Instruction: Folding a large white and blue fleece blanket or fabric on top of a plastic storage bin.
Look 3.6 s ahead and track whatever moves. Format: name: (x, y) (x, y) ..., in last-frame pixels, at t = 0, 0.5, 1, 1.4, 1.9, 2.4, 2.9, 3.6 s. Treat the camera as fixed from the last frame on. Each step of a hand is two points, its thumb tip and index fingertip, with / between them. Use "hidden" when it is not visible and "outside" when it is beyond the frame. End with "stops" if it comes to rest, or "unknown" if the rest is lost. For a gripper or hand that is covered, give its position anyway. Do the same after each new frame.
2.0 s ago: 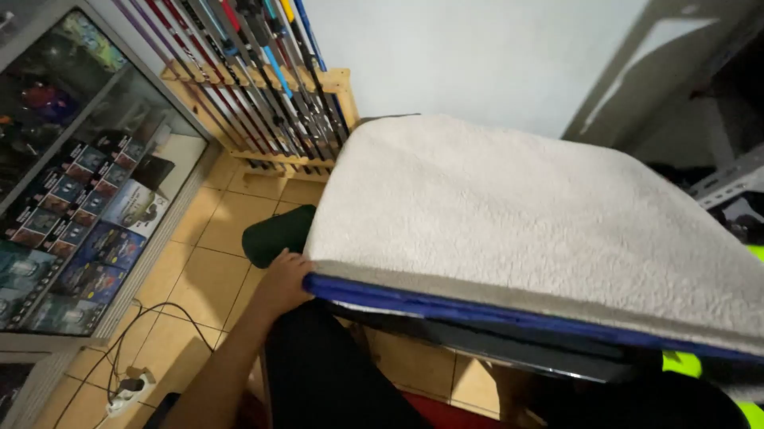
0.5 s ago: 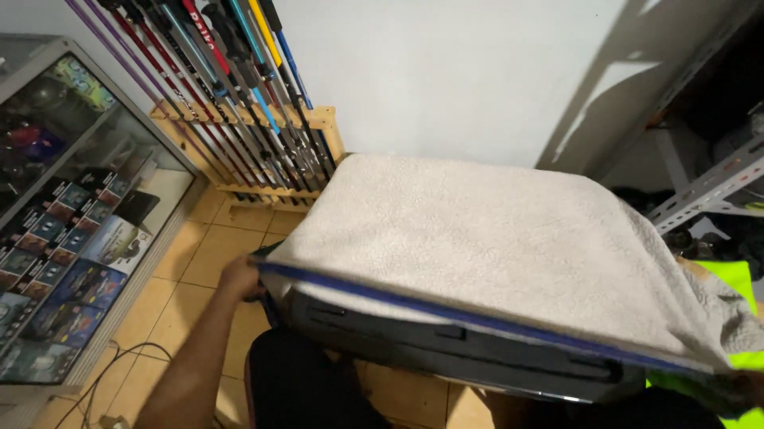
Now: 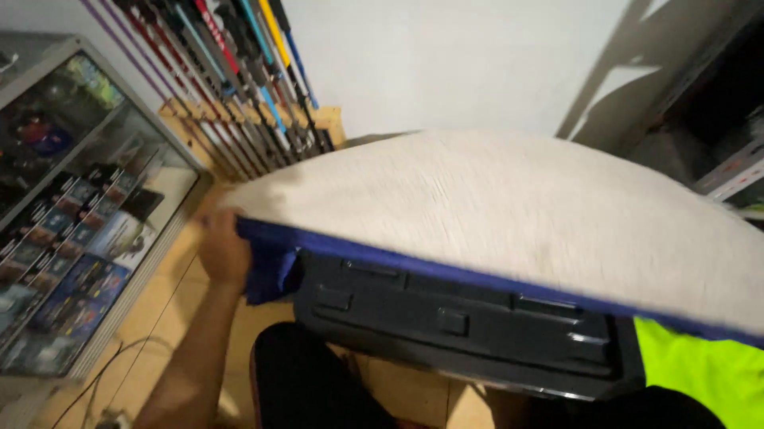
white and blue fleece blanket: (501, 220) (485, 262) (489, 256) (504, 257) (500, 258) (502, 255) (507, 262) (511, 248)
left hand: (231, 229)/(238, 214) (268, 302)/(275, 285) (254, 304)/(260, 289) (249, 272)/(246, 261) (249, 294)/(257, 280) (372, 326)/(386, 309) (359, 319)/(364, 311) (332, 301)/(344, 297)

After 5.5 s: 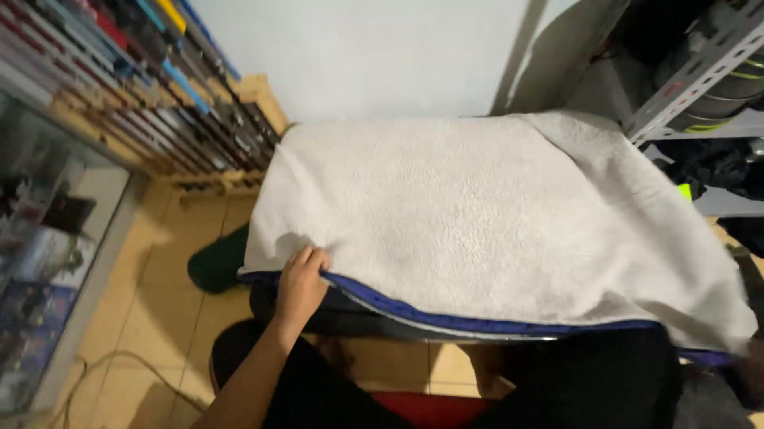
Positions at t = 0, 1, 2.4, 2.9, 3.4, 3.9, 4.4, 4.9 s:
white and blue fleece blanket: (483, 232) (443, 190) (435, 227) (436, 226) (436, 219) (440, 193) (400, 112) (436, 207)
left hand: (318, 273)/(321, 272) (268, 266)/(272, 244) (295, 275)/(289, 263) (337, 303)/(331, 281) (240, 294)/(246, 278) (196, 289)/(200, 261) (78, 162)/(78, 154) (307, 297)/(306, 303)

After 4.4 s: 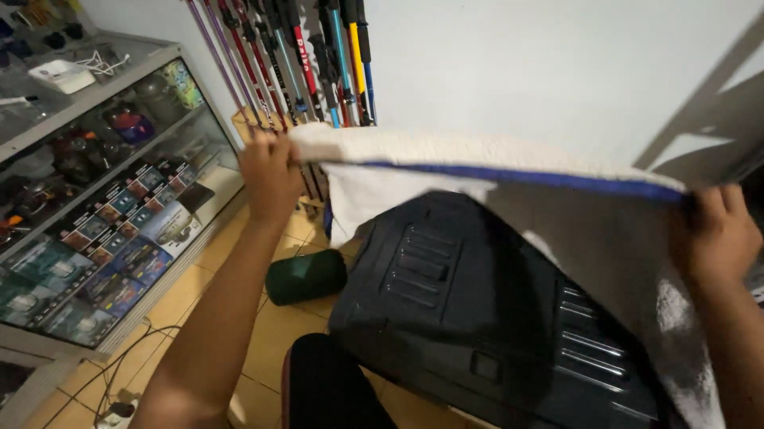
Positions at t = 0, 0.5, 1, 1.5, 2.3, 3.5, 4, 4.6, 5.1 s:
white and blue fleece blanket: (543, 197) (543, 287) (573, 292) (587, 303) (593, 298) (560, 292) (510, 269) (474, 278) (480, 253)
left hand: (288, 165)/(294, 160) (409, 329)/(409, 333) (508, 384)/(508, 373) (403, 293)/(402, 260) (358, 239)/(369, 227) (409, 321)/(408, 304) (391, 300)/(376, 288) (261, 324)/(246, 315) (363, 316)/(363, 282)
right hand: (671, 215)/(685, 202) (566, 375)/(571, 359) (537, 358)/(535, 358) (652, 420)/(672, 394) (675, 391)/(679, 388) (429, 320)/(433, 309) (305, 248)/(315, 246) (299, 226)/(301, 229) (549, 116)/(536, 116)

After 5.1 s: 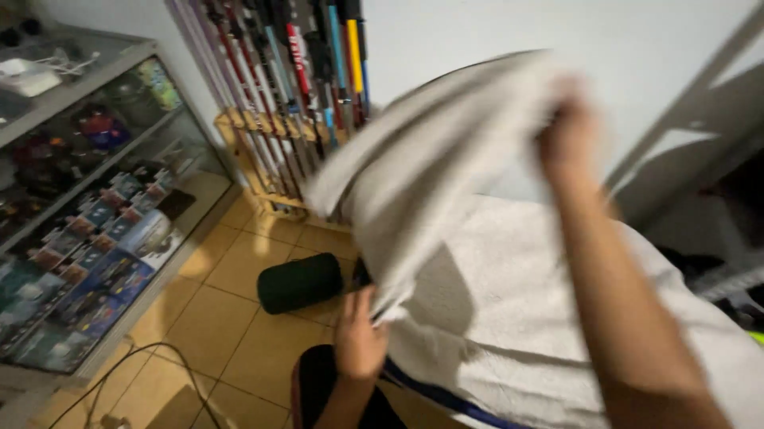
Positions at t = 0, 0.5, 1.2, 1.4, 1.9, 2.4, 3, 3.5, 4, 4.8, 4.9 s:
white and blue fleece blanket: (495, 256) (612, 339) (584, 324) (527, 314) (536, 321) (534, 316) (541, 309) (523, 316) (552, 329) stops
left hand: (375, 326)/(373, 291) (444, 363)/(450, 346) (339, 304)/(349, 286) (263, 309)/(263, 292) (370, 305)/(383, 289) (564, 291)/(566, 285) (552, 253)/(570, 254) (455, 415)/(465, 378) (370, 341)/(369, 311) (381, 339)/(358, 325) (370, 328)/(357, 327)
right hand: (560, 115)/(546, 115) outside/(746, 420) (607, 383)/(609, 384) (526, 382)/(535, 371) outside/(561, 419) outside/(554, 425) outside (672, 424)/(646, 357) outside/(718, 417) outside/(728, 395) (711, 428)/(725, 394)

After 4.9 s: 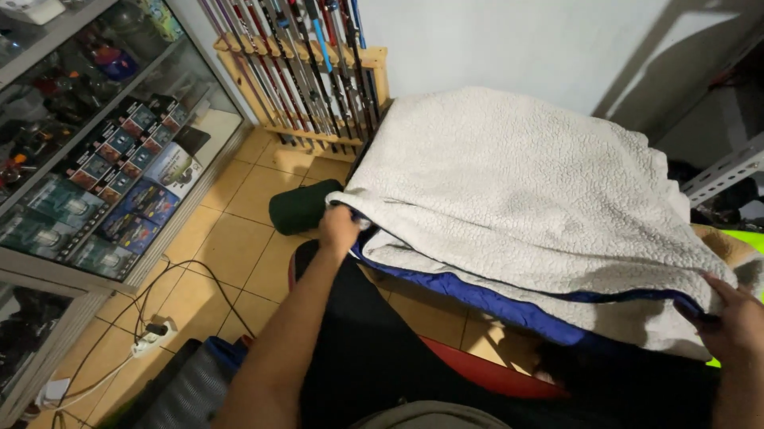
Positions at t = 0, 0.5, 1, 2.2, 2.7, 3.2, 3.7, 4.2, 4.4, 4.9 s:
white and blue fleece blanket: (531, 220) (519, 218) (509, 210) (504, 212) (497, 203) (507, 205) (510, 210) (512, 208) (516, 208) (524, 209)
left hand: (363, 220)/(351, 220) (303, 186)/(314, 188) (337, 216)/(320, 195) (525, 301)/(532, 251) (606, 308)/(630, 285) (646, 304)/(653, 282) (633, 255)/(640, 259) (637, 302)/(668, 290) (634, 289)/(676, 286) (657, 299)/(674, 287)
right hand: (681, 304)/(701, 274) (678, 306)/(681, 264) (671, 276)/(680, 278) (616, 280)/(616, 281) (627, 326)/(629, 326) (665, 289)/(652, 297) (623, 337)/(633, 320) (642, 305)/(640, 298) (622, 315)/(644, 295) (688, 285)/(680, 279)

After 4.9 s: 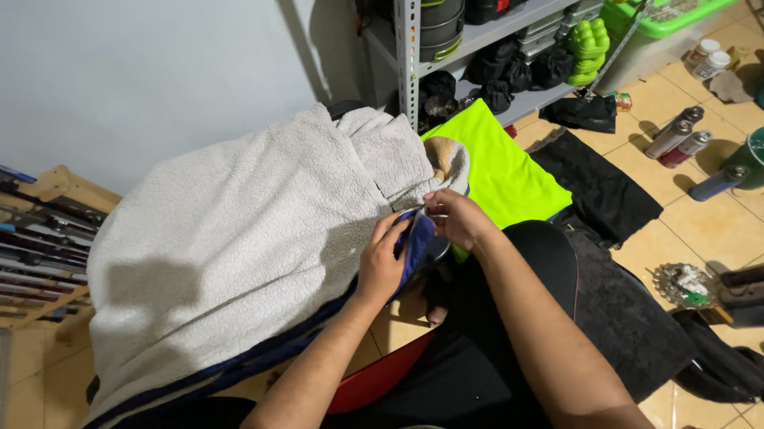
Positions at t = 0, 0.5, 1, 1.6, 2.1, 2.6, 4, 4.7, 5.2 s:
white and blue fleece blanket: (275, 244) (273, 248) (270, 247) (276, 248) (272, 252) (269, 256) (260, 240) (163, 80) (214, 186)
left hand: (408, 238)/(411, 221) (411, 240)/(416, 223) (417, 249)/(418, 236) (402, 276)/(396, 238) (387, 238)/(382, 225) (419, 250)/(419, 241) outside outside outside
right hand: (428, 202)/(425, 199) (427, 247)/(424, 221) (430, 208)/(431, 207) (427, 240)/(420, 235) (428, 258)/(418, 263) (411, 207)/(412, 225) (488, 186)/(486, 150) outside (441, 116)/(444, 131)

